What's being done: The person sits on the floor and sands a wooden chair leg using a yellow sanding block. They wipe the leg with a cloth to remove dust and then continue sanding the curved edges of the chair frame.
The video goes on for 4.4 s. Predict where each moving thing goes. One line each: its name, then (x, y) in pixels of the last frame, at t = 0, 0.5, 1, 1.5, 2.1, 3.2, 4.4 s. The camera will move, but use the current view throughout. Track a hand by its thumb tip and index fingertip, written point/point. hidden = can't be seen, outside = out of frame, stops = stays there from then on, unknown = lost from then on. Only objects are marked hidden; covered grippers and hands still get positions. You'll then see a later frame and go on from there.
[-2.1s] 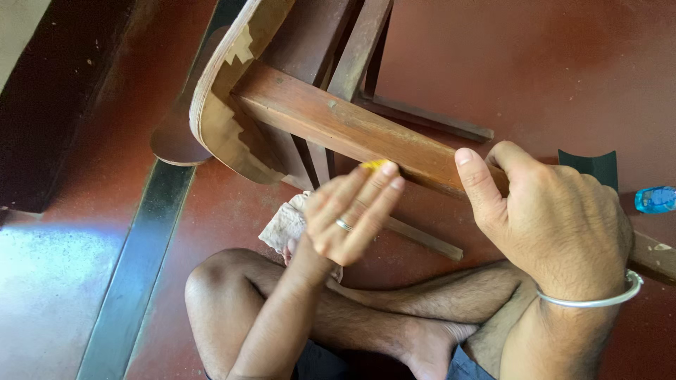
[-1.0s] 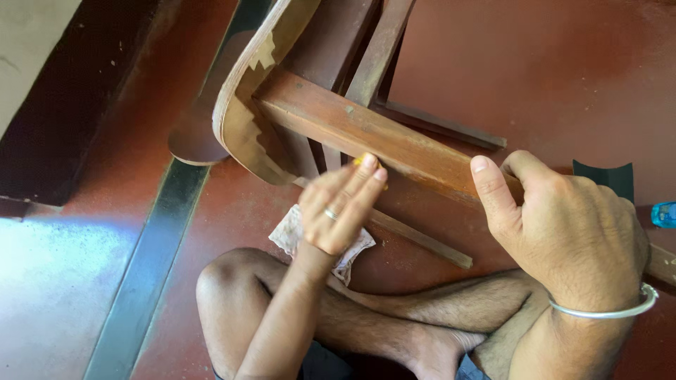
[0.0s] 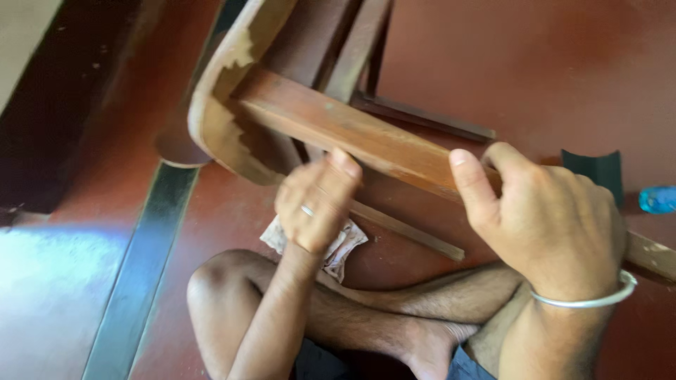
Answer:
small yellow sandpaper piece: hidden hidden (328, 155) (299, 141) (346, 157) (370, 169) (391, 174)
left hand: (347, 169)/(354, 165) (379, 192)/(385, 187) (329, 157)/(330, 160) (299, 144)/(300, 145) (344, 157)/(345, 159) (368, 173)/(373, 184) (387, 191)/(396, 185)

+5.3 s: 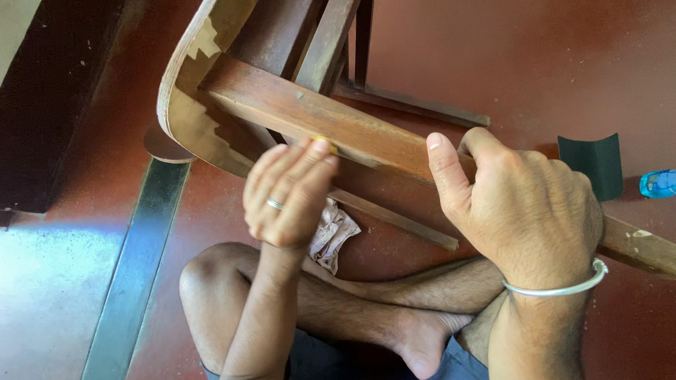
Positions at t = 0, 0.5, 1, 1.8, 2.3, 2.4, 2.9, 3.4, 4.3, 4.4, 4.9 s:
wooden chair: (300, 102) (299, 103) (302, 106) (306, 104) (304, 103) (304, 105) (304, 105) (303, 102) (300, 103) (299, 101) (313, 115)
small yellow sandpaper piece: (325, 145) (316, 141) (346, 154) (365, 162) (350, 154) (351, 155) (359, 162) (320, 142) (356, 162) (330, 148) (339, 166)
left hand: (326, 149)/(332, 153) (319, 144)/(321, 150) (352, 164)/(354, 164) (360, 178)/(369, 179) (353, 161)/(357, 164) (349, 164)/(358, 168) (362, 170)/(367, 171) (319, 149)/(323, 155) (356, 168)/(362, 173) (327, 156)/(333, 160) (339, 174)/(345, 178)
right hand: (440, 147)/(473, 166) (442, 145)/(475, 165) (442, 146)/(475, 167) (446, 146)/(478, 161) (445, 147)/(478, 170) (442, 143)/(475, 174) (444, 148)/(477, 176) (446, 148)/(478, 171) (438, 142)/(472, 170) (440, 147)/(475, 174) (504, 221)/(547, 211)

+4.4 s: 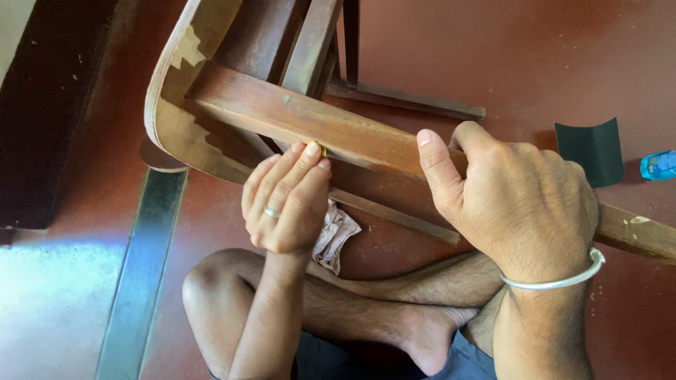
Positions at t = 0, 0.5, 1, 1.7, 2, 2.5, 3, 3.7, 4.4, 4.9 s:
wooden chair: (286, 106) (302, 119) (279, 97) (274, 98) (276, 97) (286, 108) (279, 101) (293, 109) (294, 109) (275, 104)
small yellow sandpaper piece: (319, 151) (329, 169) (375, 176) (309, 151) (362, 181) hidden hidden (351, 204) (344, 201) (327, 176)
crumpled pale pink cloth: (330, 232) (330, 232) (330, 232) (330, 232) (330, 232) (312, 228) (345, 239) (378, 263) stops
left hand: (317, 159)/(323, 163) (330, 177)/(335, 180) (379, 181)/(383, 181) (322, 167)/(327, 165) (378, 196)/(379, 200) (329, 237)/(331, 238) (355, 242)/(346, 234) (339, 208)/(338, 198) (341, 205)/(334, 180) (327, 180)/(325, 187)
right hand: (429, 143)/(466, 169) (498, 215)/(541, 202) (464, 219)/(528, 215) (459, 222)/(528, 219) (460, 224)/(531, 226) (457, 212)/(516, 213) (456, 216)/(533, 227) (454, 215)/(516, 215) (454, 208)/(518, 209) (447, 214)/(523, 220)

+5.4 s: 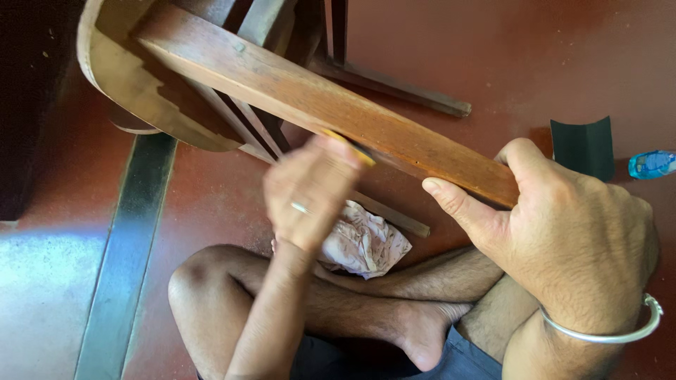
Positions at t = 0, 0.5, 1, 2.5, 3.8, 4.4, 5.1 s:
small yellow sandpaper piece: (349, 147) (351, 146) (318, 126) (317, 143) (319, 142) (301, 127) (297, 118)
left hand: (344, 157)/(350, 154) (350, 161)/(356, 154) (334, 139)/(337, 134) (328, 154)/(333, 146) (333, 151)/(335, 150) (308, 135)/(309, 136) (304, 133)/(305, 131)
right hand: (442, 198)/(520, 199) (441, 196)/(517, 199) (438, 195)/(515, 201) (435, 196)/(515, 200) (440, 199)/(518, 206) (441, 197)/(519, 206) (482, 208)/(539, 208)

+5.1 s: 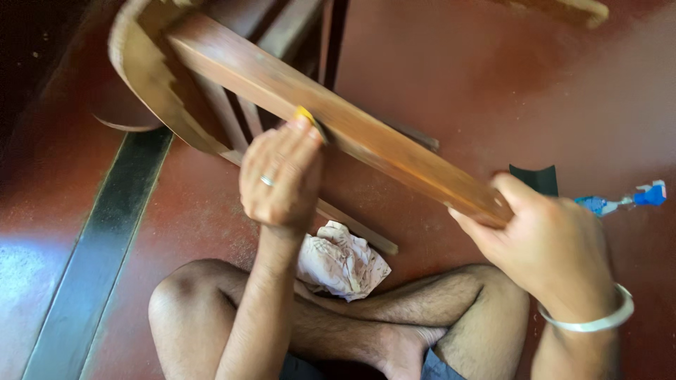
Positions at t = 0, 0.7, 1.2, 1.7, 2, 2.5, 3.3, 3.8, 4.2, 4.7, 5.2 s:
wooden chair: (257, 69) (244, 44) (243, 39) (243, 37) (246, 45) (240, 41) (239, 40) (243, 40) (256, 39) (254, 44) (227, 44)
small yellow sandpaper piece: (308, 119) (311, 112) (328, 115) (324, 125) (331, 133) (306, 122) (204, 49) (239, 74) (285, 93) (211, 63) (373, 160)
left hand: (312, 133)/(314, 130) (324, 127)/(329, 125) (343, 132)/(346, 127) (328, 136)/(336, 135) (343, 144)/(344, 143) (312, 131)/(317, 130) (209, 65)/(207, 57) (270, 97)/(246, 87) (288, 110)/(288, 102) (220, 77)/(219, 69) (373, 171)/(379, 164)
right hand: (455, 211)/(501, 211) (438, 199)/(476, 197) (440, 197)/(472, 196) (439, 199)/(473, 197) (437, 196)/(471, 194) (438, 196)/(471, 194) (441, 196)/(473, 201) (446, 198)/(481, 199) (451, 193)/(482, 197) (451, 204)/(483, 202) (432, 202)/(462, 192)

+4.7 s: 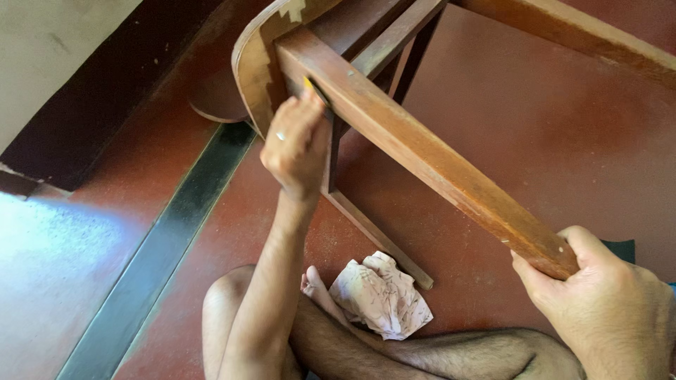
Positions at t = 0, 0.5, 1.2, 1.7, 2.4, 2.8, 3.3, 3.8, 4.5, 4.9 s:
wooden chair: (348, 77) (331, 76) (337, 68) (339, 69) (342, 70) (343, 71) (342, 72) (345, 69) (367, 81) (353, 80)
small yellow sandpaper piece: (314, 90) (449, 198) (432, 177) (416, 174) (435, 191) (470, 227) (448, 209) (433, 182) (456, 225) (426, 210)
left hand: (317, 102)/(319, 95) (448, 208)/(456, 202) (430, 191)/(440, 187) (421, 185)/(426, 184) (442, 207)/(444, 203) (462, 242)/(473, 237) (453, 219)/(460, 220) (427, 196)/(439, 195) (458, 235)/(464, 236) (412, 232)/(431, 223)
right hand: (517, 255)/(554, 260) (498, 250)/(534, 246) (491, 253)/(530, 243) (487, 251)/(529, 241) (489, 248)/(531, 242) (491, 247)/(530, 245) (487, 249)/(529, 245) (486, 250)/(527, 248) (495, 262)/(522, 239) (511, 285)/(536, 253)

